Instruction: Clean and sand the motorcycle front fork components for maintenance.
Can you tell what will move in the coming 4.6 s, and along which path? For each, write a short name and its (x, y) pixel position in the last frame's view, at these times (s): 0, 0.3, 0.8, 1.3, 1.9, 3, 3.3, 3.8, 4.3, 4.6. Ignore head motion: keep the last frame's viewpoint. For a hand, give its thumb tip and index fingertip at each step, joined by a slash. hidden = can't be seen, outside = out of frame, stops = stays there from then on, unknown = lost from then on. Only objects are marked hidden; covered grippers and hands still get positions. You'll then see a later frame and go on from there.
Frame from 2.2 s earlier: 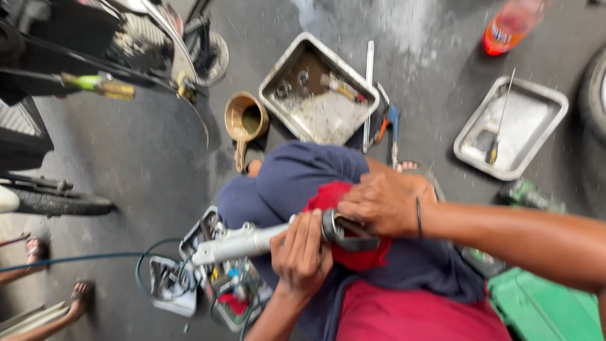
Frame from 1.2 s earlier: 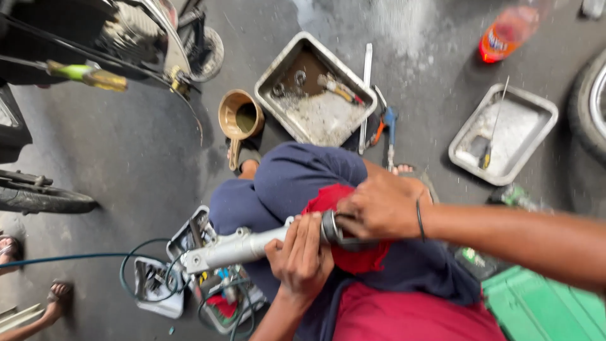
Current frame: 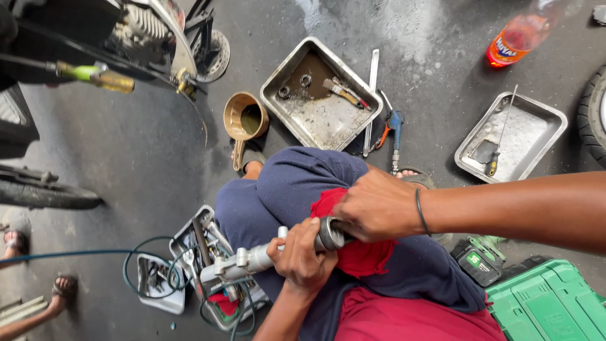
silver fork leg with black guard: (275, 254) (273, 253) (271, 251) (268, 253) (263, 262) (265, 265) (263, 260) (265, 265) (275, 264) (274, 261)
small piece of gray sandpaper: hidden hidden hidden hidden hidden (332, 209) (338, 210) (349, 213) (365, 209) hidden
left hand: (318, 238)/(317, 223) (335, 244)/(320, 230) (334, 237)/(320, 223) (330, 233)/(318, 225) (291, 235)/(291, 210) (316, 228)/(312, 207) (316, 234)/(318, 215) (328, 249)/(310, 218) (327, 240)/(314, 214) (315, 243)/(316, 218)
right hand: (339, 224)/(359, 219) (346, 229)/(362, 226) (344, 232)/(363, 229) (342, 223)/(360, 217) (324, 210)/(334, 206) (340, 218)/(348, 211) (352, 228)/(362, 227) (349, 220)/(355, 216) (354, 215)/(364, 222) (340, 223)/(362, 218)

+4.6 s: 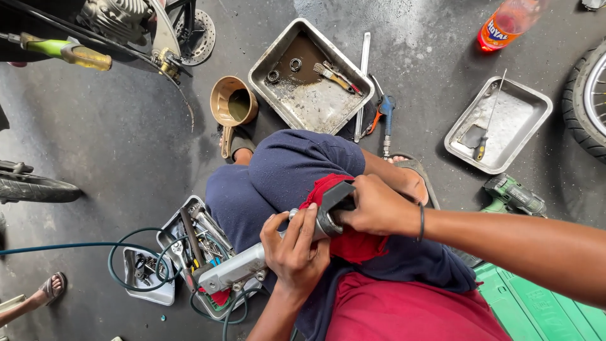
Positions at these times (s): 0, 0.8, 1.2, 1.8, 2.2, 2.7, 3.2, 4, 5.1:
silver fork leg with black guard: (270, 250) (268, 247) (268, 246) (270, 255) (278, 259) (279, 236) (276, 234) (273, 240) (220, 212)
small piece of gray sandpaper: hidden hidden hidden (353, 192) (371, 209) (371, 201) hidden hidden (495, 160)
left hand: (311, 231)/(313, 207) (318, 216)/(312, 197) (322, 220)/(320, 204) (324, 233)/(294, 198) (306, 238)/(299, 228) (330, 216)/(319, 201) (328, 218)/(327, 199) (326, 242)/(331, 218) (257, 207)/(256, 181)
right hand: (336, 213)/(358, 208) (333, 200)/(348, 202) (337, 213)/(347, 213) (339, 199)/(330, 189) (364, 210)/(375, 220) (357, 209)/(356, 209) (356, 212)/(359, 216) (352, 228)/(372, 228) (375, 117)/(391, 117)

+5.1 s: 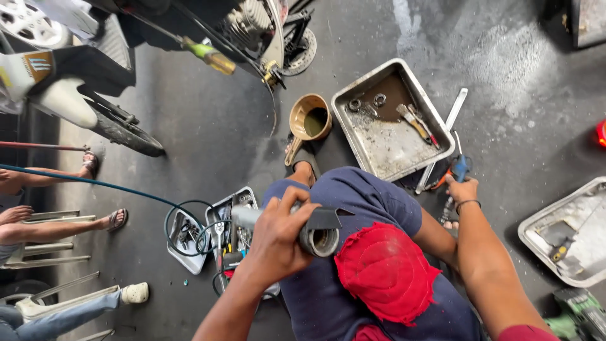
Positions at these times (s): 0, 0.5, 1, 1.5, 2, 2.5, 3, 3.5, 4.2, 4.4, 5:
silver fork leg with black guard: (282, 227) (395, 65) (455, 31) (454, 18) (440, 37) (443, 29) (451, 38) (419, 39) (412, 28) (415, 29) (320, 201)
blue air blow gun with orange trigger: (458, 169) (488, 194) (504, 187) (500, 180) (490, 181) (483, 179) (506, 199) (468, 180) (474, 178) (461, 184) (469, 180)
left hand: (313, 234)/(321, 211) (427, 102)/(446, 100) (499, 83)/(498, 90) (486, 80)/(488, 84) (480, 89)/(479, 96) (479, 90)/(474, 98) (454, 73)/(483, 59) (456, 88)/(467, 91) (442, 90)/(450, 92) (440, 83)/(452, 87) (346, 248)/(379, 231)
right hand: (447, 174)/(464, 179) (479, 189)/(459, 186) (491, 179)/(478, 186) (492, 174)/(480, 189) (475, 172)/(469, 187) (472, 173)/(467, 190) (494, 192)/(482, 191) (455, 176)/(459, 173) (464, 170)/(464, 177) (447, 177)/(449, 179) (503, 172)/(489, 184)

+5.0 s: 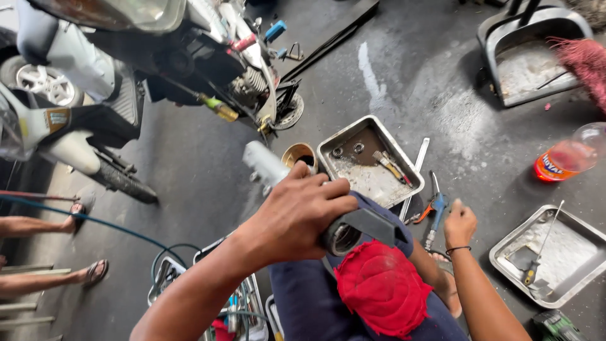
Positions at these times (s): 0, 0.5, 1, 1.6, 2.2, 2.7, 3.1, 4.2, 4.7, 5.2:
silver fork leg with black guard: (303, 197) (274, 260) (278, 252) (269, 263) (287, 271) (278, 256) (271, 266) (292, 293) (288, 290) (283, 286)
red rag: (383, 287) (383, 287) (383, 287) (378, 264) (373, 273) (391, 297) (438, 287) outside outside outside
left hand: (324, 237)/(347, 214) (334, 285)/(332, 262) (336, 277)/(332, 262) (299, 276)/(314, 255) (326, 286)/(344, 269) (331, 264)/(337, 255) (313, 270)/(312, 257) (333, 313)/(335, 297) (334, 308)/(335, 292) (330, 314)/(333, 288)
right hand: (462, 201)/(453, 213) (363, 294)/(347, 272) (363, 321)/(346, 278) (376, 281)/(377, 273) (367, 289)/(345, 278) (359, 284)/(346, 279) (439, 263)/(424, 261) outside/(343, 318) (390, 335)/(347, 311) outside/(335, 306)

